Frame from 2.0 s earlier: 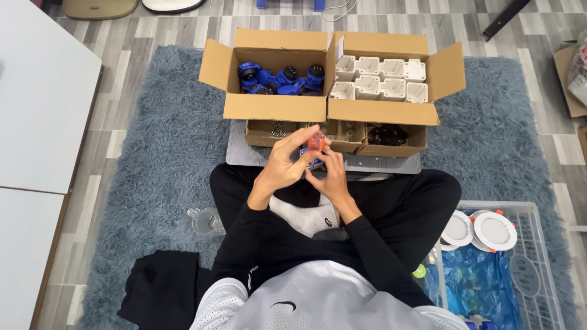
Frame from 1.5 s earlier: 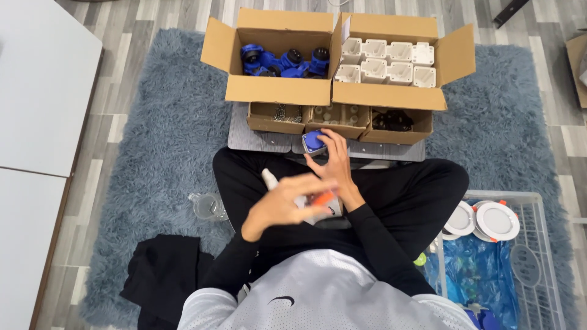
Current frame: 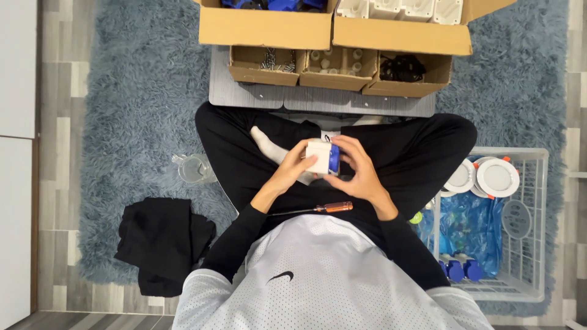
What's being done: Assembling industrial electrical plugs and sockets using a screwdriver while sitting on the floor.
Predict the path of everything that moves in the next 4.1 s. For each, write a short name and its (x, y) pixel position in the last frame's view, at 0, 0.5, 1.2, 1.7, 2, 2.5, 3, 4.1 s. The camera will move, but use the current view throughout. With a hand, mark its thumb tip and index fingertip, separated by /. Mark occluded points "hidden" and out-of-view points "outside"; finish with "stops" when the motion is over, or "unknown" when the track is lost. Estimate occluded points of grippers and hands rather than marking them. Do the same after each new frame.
white socket box with blue cap: (323, 158) (322, 164) (326, 166) (329, 166) (327, 169) (328, 169) (331, 164) (332, 171)
left hand: (314, 157)/(318, 141) (309, 156)/(323, 152) (317, 162)/(323, 148) (323, 168)/(326, 147) (320, 161)/(328, 159) (317, 159)/(323, 151) (328, 177)/(328, 148) (326, 169)/(331, 152)
right hand: (323, 177)/(332, 140) (327, 180)/(331, 155) (330, 178)/(334, 150) (331, 175)/(334, 147) (328, 181)/(330, 151) (333, 178)/(332, 156) (336, 174)/(338, 148) (331, 182)/(333, 156)

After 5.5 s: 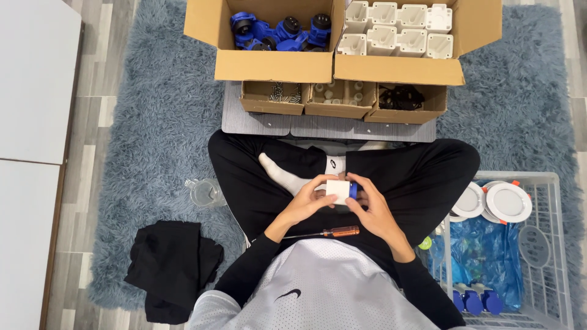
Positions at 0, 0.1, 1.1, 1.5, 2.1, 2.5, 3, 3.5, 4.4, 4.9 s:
left hand: (335, 197)/(338, 178) (336, 201)/(338, 179) (325, 182)/(338, 182) (336, 204)/(338, 180) (337, 207)/(339, 179) (329, 189)/(338, 179) (333, 194)/(338, 175) (335, 203)/(337, 173) (338, 210)/(339, 174) (336, 208)/(338, 179)
right hand: (348, 200)/(348, 176) (348, 199)/(347, 180) (339, 208)/(340, 183) (346, 200)/(346, 179) (347, 200)/(349, 177) (340, 207)/(344, 183) (342, 201)/(344, 179) stops

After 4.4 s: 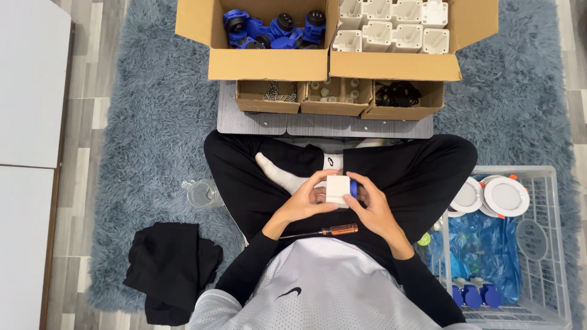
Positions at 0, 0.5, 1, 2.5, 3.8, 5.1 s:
left hand: (338, 207)/(338, 170) (336, 204)/(337, 175) (333, 195)/(336, 177) (335, 204)/(337, 176) (333, 196)/(337, 176) (339, 209)/(341, 173)
right hand: (346, 198)/(348, 175) (342, 199)/(347, 173) (337, 209)/(341, 175) (345, 200)/(347, 174) (340, 205)/(343, 178) (346, 203)/(349, 175)

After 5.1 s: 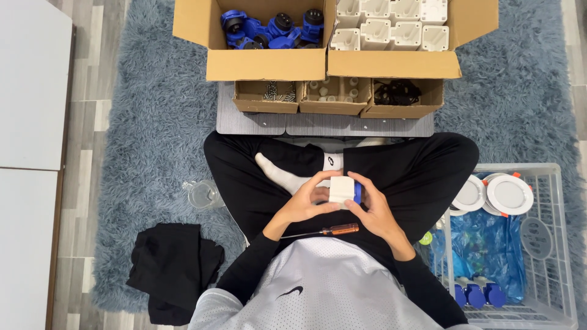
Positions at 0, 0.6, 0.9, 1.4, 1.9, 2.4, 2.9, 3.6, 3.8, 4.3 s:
white socket box with blue cap: (345, 192) (344, 191) (341, 194) (342, 191) (342, 195) (341, 192) (341, 194) (341, 199) (345, 200) (380, 222)
left hand: (339, 209)/(341, 172) (338, 202)/(341, 174) (334, 191)/(341, 176) (338, 201)/(338, 172) (338, 198)/(340, 174) (339, 200)/(342, 177) (338, 199)/(340, 179) (334, 193)/(339, 180) (338, 208)/(340, 184) (344, 233)/(350, 203)
right hand: (347, 202)/(349, 174) (346, 202)/(350, 177) (341, 208)/(346, 179) (346, 204)/(349, 178) (346, 204)/(349, 177) (349, 201)/(349, 175) (346, 207)/(349, 177) (340, 215)/(342, 186) (351, 205)/(349, 182) (382, 231)/(389, 209)

